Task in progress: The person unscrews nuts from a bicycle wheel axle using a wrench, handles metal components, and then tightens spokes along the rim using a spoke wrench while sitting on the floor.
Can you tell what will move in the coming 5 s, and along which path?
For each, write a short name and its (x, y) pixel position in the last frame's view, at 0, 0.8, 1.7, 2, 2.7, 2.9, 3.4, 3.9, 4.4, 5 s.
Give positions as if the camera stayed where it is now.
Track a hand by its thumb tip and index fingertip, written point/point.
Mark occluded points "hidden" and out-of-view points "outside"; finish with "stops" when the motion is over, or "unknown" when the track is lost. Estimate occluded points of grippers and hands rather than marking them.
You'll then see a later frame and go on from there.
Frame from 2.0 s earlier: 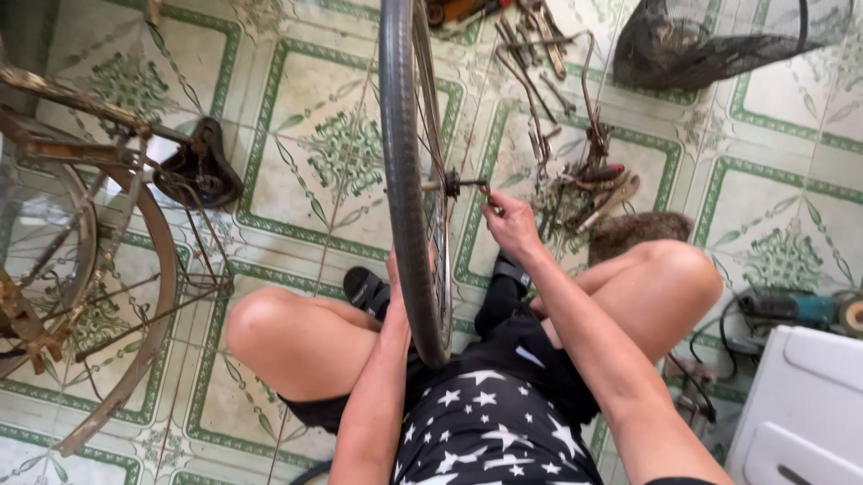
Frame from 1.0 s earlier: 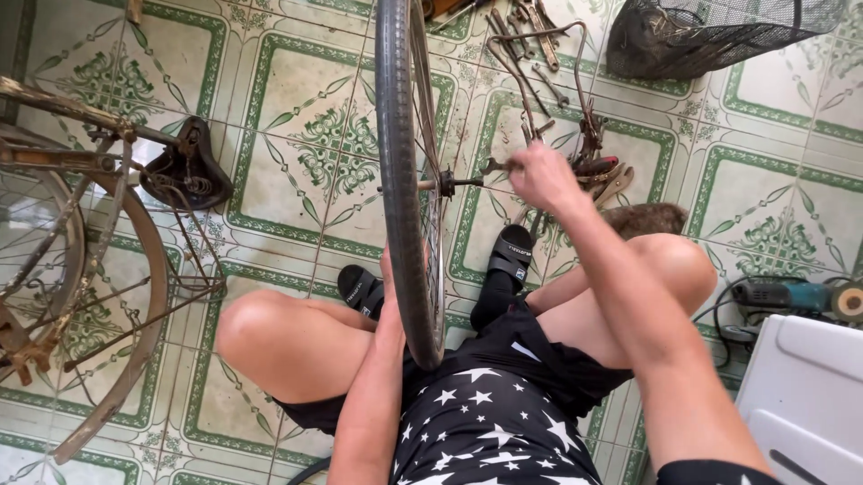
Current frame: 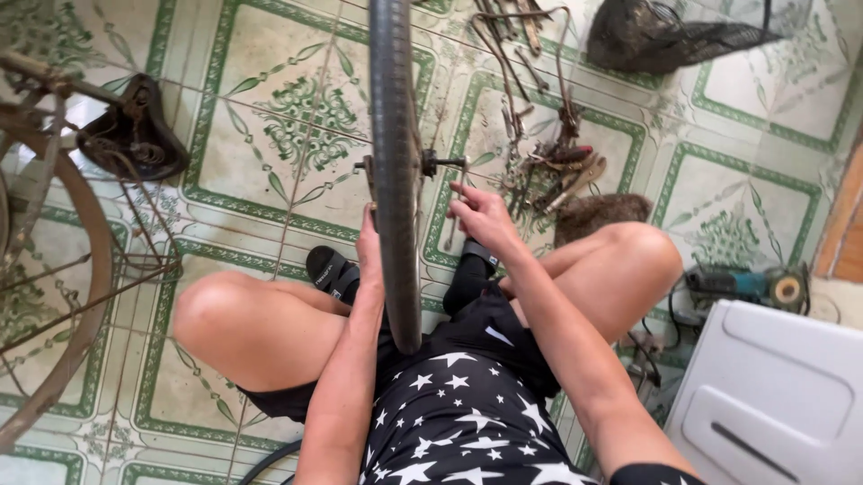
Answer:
open-end steel wrench: (456, 206) (466, 107) (476, 208) (479, 207) (474, 153) (471, 112) (500, 172) (480, 215) (460, 200) (473, 116)
left hand: (394, 214)/(385, 204) (404, 230)/(396, 225) (379, 216)/(386, 228) (385, 211)/(393, 216) (399, 217)/(385, 205) (405, 219)/(386, 201) (404, 220)/(381, 200) (406, 220)/(378, 199) (388, 217)/(393, 209) (394, 213)/(397, 209)
right hand: (451, 203)/(449, 182) (473, 117)/(461, 114) (472, 204)/(464, 191) (474, 203)/(466, 190) (475, 154)/(469, 138) (479, 121)/(460, 114) (497, 176)/(500, 173) (474, 204)/(464, 198) (457, 200)/(455, 180) (478, 134)/(463, 124)

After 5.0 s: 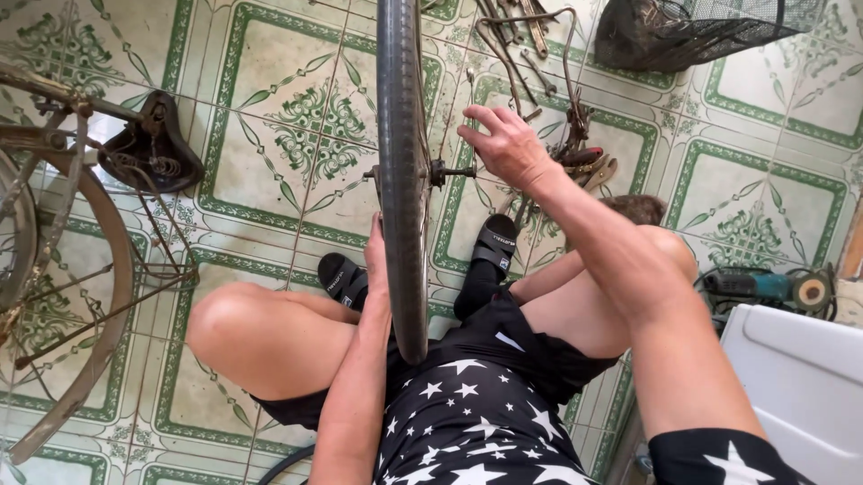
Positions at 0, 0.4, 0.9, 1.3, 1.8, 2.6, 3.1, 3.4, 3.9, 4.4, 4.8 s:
bicycle wheel: (402, 170) (400, 168) (399, 166) (399, 164) (427, 164) (388, 169) (384, 167) (391, 164) (377, 160) (389, 163) (390, 165)
open-end steel wrench: (473, 124) (487, 137) (486, 214) (481, 216) (474, 211) (495, 127) (477, 212) (475, 210) (457, 178) (476, 104) (505, 162)
left hand: (399, 222)/(401, 217) (395, 221)/(403, 218) (388, 214)/(401, 209) (386, 211)/(401, 205) (424, 235)/(389, 212) (407, 233)/(399, 241) (400, 232)/(395, 242) (403, 233)/(398, 234) (398, 236)/(401, 227) (406, 236)/(402, 225) (406, 225)/(397, 219)
right hand: (479, 141)/(464, 132) (483, 145)/(484, 143) (480, 204)/(470, 204) (475, 204)/(464, 200) (475, 207)/(469, 199) (490, 131)/(484, 123) (466, 202)/(457, 199) (468, 200)/(459, 195) (457, 180)/(455, 171) (479, 111)/(468, 110) (496, 163)/(501, 167)

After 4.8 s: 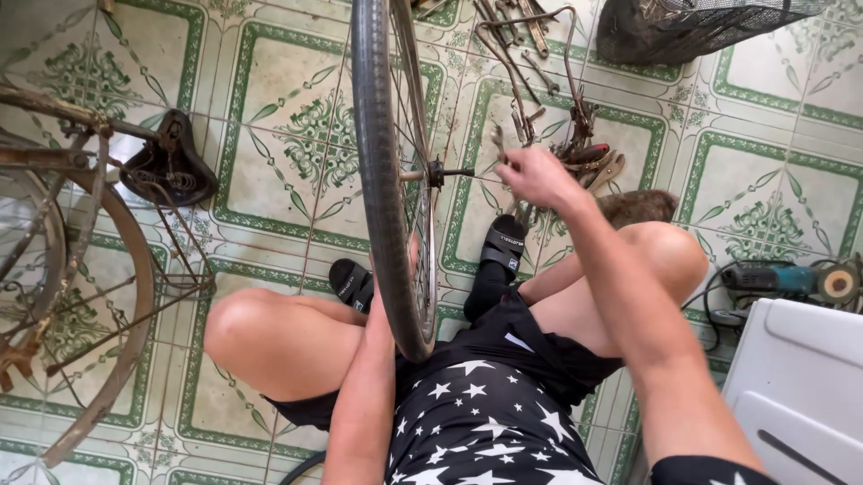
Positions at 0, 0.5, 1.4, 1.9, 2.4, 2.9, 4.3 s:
bicycle wheel: (394, 172) (398, 168) (398, 172) (397, 175) (396, 174) (400, 176) (409, 181)
open-end steel wrench: (507, 167) (489, 217) (476, 183) (481, 123) (498, 202) (484, 219) (479, 125)
left hand: (411, 231)/(401, 226) (418, 234)/(407, 238) (415, 242)/(408, 249) (415, 242)/(407, 249) (393, 226)/(398, 235) (397, 221)/(403, 213) (408, 230)/(398, 219)
right hand: (498, 168)/(503, 172) (481, 205)/(474, 197) (470, 186)/(471, 182) (489, 141)/(475, 138) (491, 195)/(488, 196) (476, 206)/(471, 213) (477, 142)/(467, 137)

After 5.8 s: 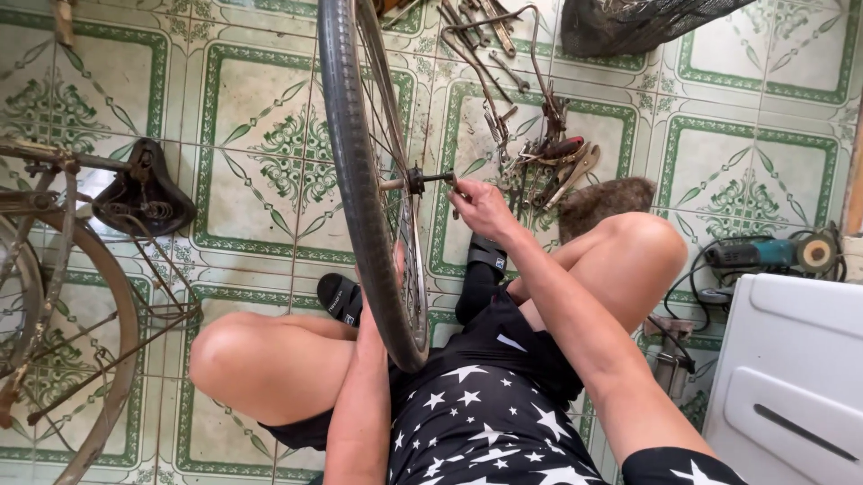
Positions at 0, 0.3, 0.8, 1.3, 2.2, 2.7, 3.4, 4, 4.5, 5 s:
open-end steel wrench: (454, 197) (453, 166) (448, 123) (463, 217) (446, 182) (442, 130) (463, 222) (458, 226) (442, 211) (447, 127)
left hand: (396, 247)/(388, 259) (396, 248)/(390, 258) (392, 247)/(386, 252) (391, 244)/(384, 254) (376, 246)/(380, 250) (365, 243)/(374, 250) (372, 234)/(382, 232) (380, 235)/(385, 228) (388, 250)/(384, 259) (388, 250)/(384, 261)
right hand: (449, 194)/(455, 197) (452, 165)/(439, 155) (450, 141)/(445, 140) (452, 202)/(453, 218) (443, 189)/(439, 178) (446, 146)/(438, 144) (451, 206)/(445, 216) (450, 205)/(446, 218) (442, 203)/(434, 191) (450, 152)/(442, 148)

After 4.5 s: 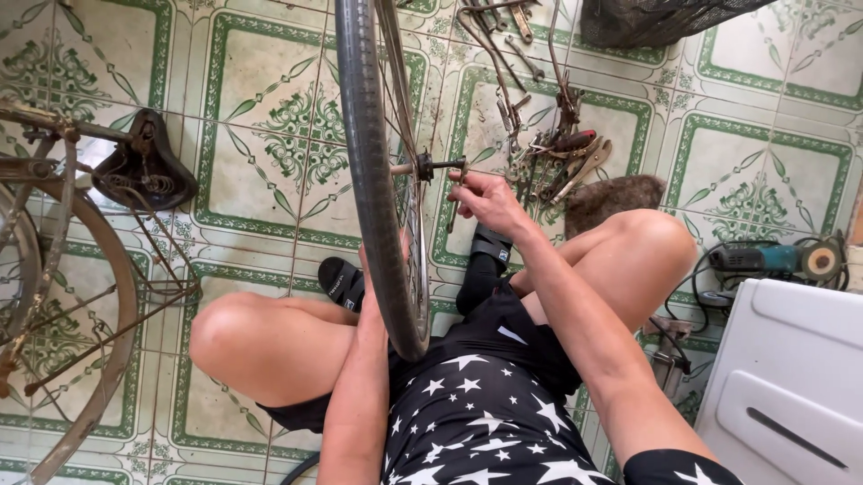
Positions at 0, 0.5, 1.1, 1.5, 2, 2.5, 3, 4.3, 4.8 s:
bicycle wheel: (383, 167) (385, 168) (393, 174) (389, 167) (393, 165) (393, 168) (387, 169) (410, 161) (407, 159)
open-end steel wrench: (457, 197) (469, 108) (502, 185) (479, 214) (473, 210) (458, 196) (470, 112) (473, 206) (463, 188)
left hand: (400, 233)/(395, 242) (399, 233)/(395, 244) (383, 229)/(394, 224) (387, 225)/(393, 225) (394, 222)/(398, 207) (384, 222)/(393, 219) (406, 235)/(399, 247) (410, 226)/(385, 214) (407, 225)/(383, 215)
right hand: (458, 188)/(450, 176) (470, 135)/(462, 130) (488, 182)/(489, 183) (471, 196)/(469, 213) (466, 195)/(458, 199) (455, 187)/(453, 188) (475, 136)/(460, 129) (464, 202)/(463, 205) (461, 185)/(459, 182)

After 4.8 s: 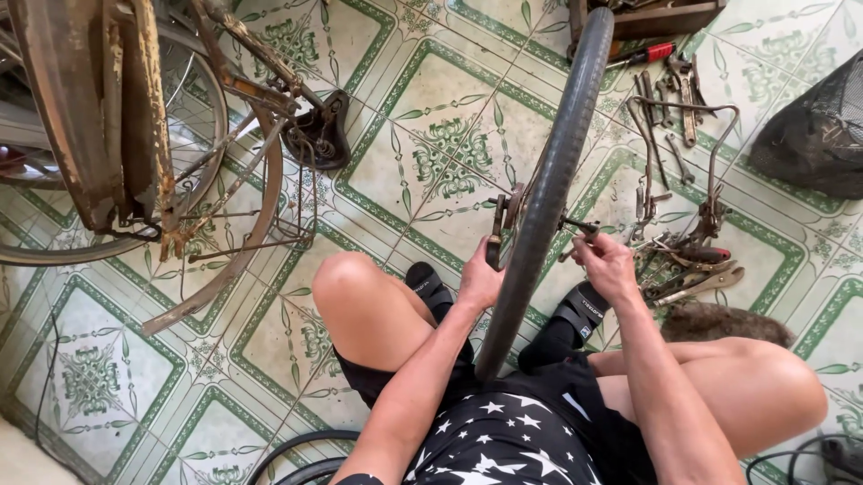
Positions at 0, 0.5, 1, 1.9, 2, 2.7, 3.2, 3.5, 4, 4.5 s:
bicycle wheel: (543, 199) (529, 214) (518, 206) (529, 213) (529, 213) (514, 197) (527, 209) (521, 209) (523, 209) (534, 215)
open-end steel wrench: (578, 247) (616, 207) (599, 272) (590, 280) (590, 281) (578, 245) (610, 196) (621, 223) (590, 281) (595, 283)
left hand: (519, 256)/(499, 239) (505, 261)/(504, 255) (489, 246)/(500, 253) (508, 263)/(501, 248) (508, 263)/(500, 245) (488, 250)/(495, 255) (494, 242)/(509, 249) (489, 244)/(503, 250) (506, 256)/(497, 242) (515, 266)/(497, 240)
right hand: (579, 243)/(577, 240) (627, 218)/(609, 206) (623, 246)/(614, 237) (589, 264)/(578, 259) (590, 263)/(578, 259) (576, 242)/(574, 233) (609, 218)/(597, 201) (618, 232)/(617, 219) (591, 261)/(586, 278) (591, 260)/(585, 272)

